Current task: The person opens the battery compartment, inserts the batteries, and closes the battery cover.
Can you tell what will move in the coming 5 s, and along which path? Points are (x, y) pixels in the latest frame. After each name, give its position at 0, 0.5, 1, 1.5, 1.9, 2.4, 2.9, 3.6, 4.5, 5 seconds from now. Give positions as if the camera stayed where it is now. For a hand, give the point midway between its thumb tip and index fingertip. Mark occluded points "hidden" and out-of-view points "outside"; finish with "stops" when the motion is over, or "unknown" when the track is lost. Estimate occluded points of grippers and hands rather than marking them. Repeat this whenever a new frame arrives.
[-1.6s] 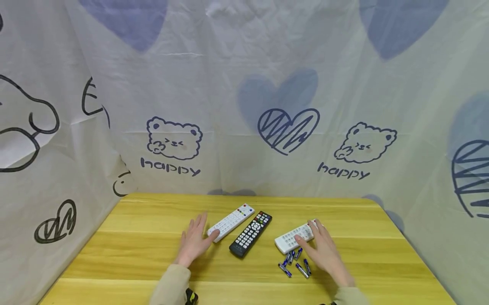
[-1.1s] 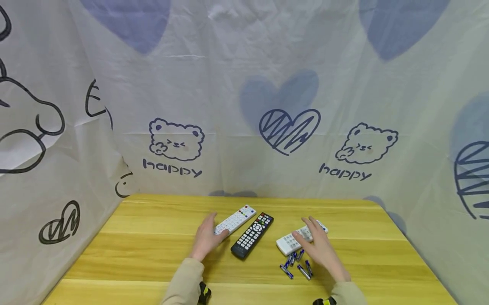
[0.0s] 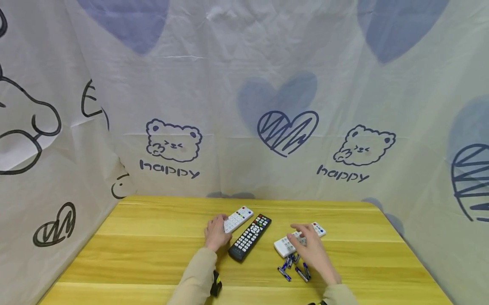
white remote control: (231, 225) (228, 218) (220, 225) (219, 232) (224, 236) (228, 240) stops
white battery cover: hidden hidden hidden (226, 248) (232, 252) (236, 256) stops
left hand: (229, 222) (224, 218) (219, 219) (217, 225) (222, 228) stops
right hand: (285, 226) (283, 228) (277, 232) (270, 234) (259, 238) (243, 243) (231, 245) (232, 246) (232, 246) (236, 247)

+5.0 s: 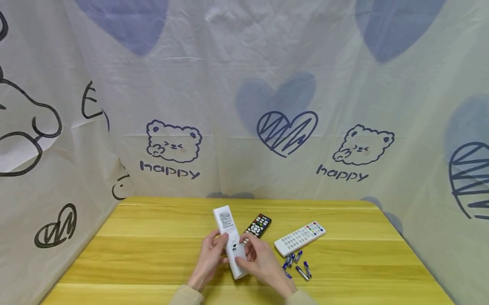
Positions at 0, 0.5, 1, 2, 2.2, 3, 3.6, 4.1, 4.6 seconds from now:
white remote control: (231, 241) (230, 241) (226, 240) (222, 237) (220, 236) stops
white battery cover: (240, 254) (248, 254) (260, 263) (266, 271) stops
left hand: (226, 228) (224, 227) (221, 226) (217, 224) stops
right hand: (236, 247) (241, 246) (255, 252) (260, 261) (260, 260) (292, 246) (301, 258) stops

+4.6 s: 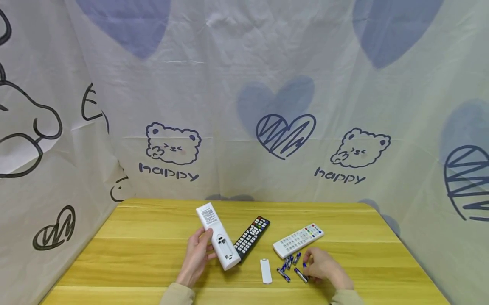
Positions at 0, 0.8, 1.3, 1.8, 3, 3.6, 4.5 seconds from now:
blue and silver battery: (306, 269) (296, 256) (280, 243) (259, 249) (233, 250) (232, 252) hidden
right hand: (300, 262) (292, 250) (276, 236) (256, 241) (231, 242) (229, 243) (227, 247)

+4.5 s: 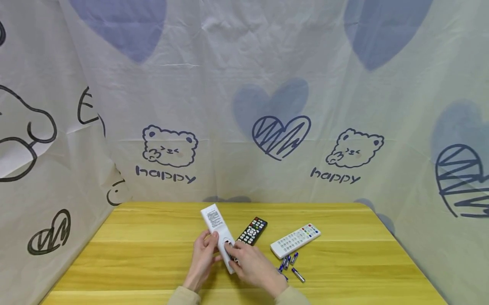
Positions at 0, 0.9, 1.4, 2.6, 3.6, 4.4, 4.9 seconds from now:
blue and silver battery: (298, 274) (298, 274) (298, 274) (298, 274) (296, 274) (280, 261) (262, 255)
right hand: (225, 248) (227, 249) (228, 252) (292, 267) (292, 270) (273, 253) (260, 250)

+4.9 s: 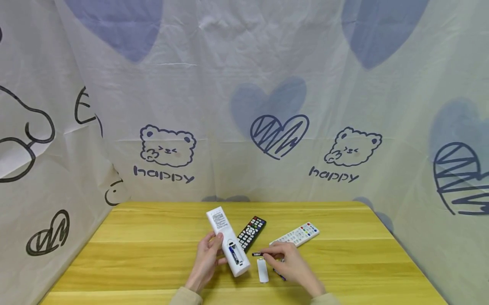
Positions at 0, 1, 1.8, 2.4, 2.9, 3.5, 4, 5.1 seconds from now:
white remote control: (228, 241) (230, 242) (233, 245) stops
blue and silver battery: (234, 256) (237, 256) (239, 260) stops
blue and silver battery: (261, 254) (243, 255) (244, 261) stops
left hand: (222, 228) (225, 229) (229, 231) stops
right hand: (258, 249) (246, 254) (244, 259) (245, 262) (246, 262) (246, 262) (247, 262) (256, 262)

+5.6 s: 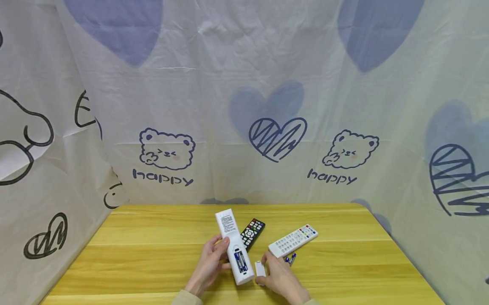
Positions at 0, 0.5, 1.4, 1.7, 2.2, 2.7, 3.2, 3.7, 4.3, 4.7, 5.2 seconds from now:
white battery cover: (261, 272) (261, 271) (260, 272) (258, 268) (258, 253) (254, 252) (246, 259) (243, 263) stops
right hand: (256, 266) (256, 265) (254, 265) (253, 257) (255, 243) (254, 241) (246, 246) (242, 250) (241, 252) stops

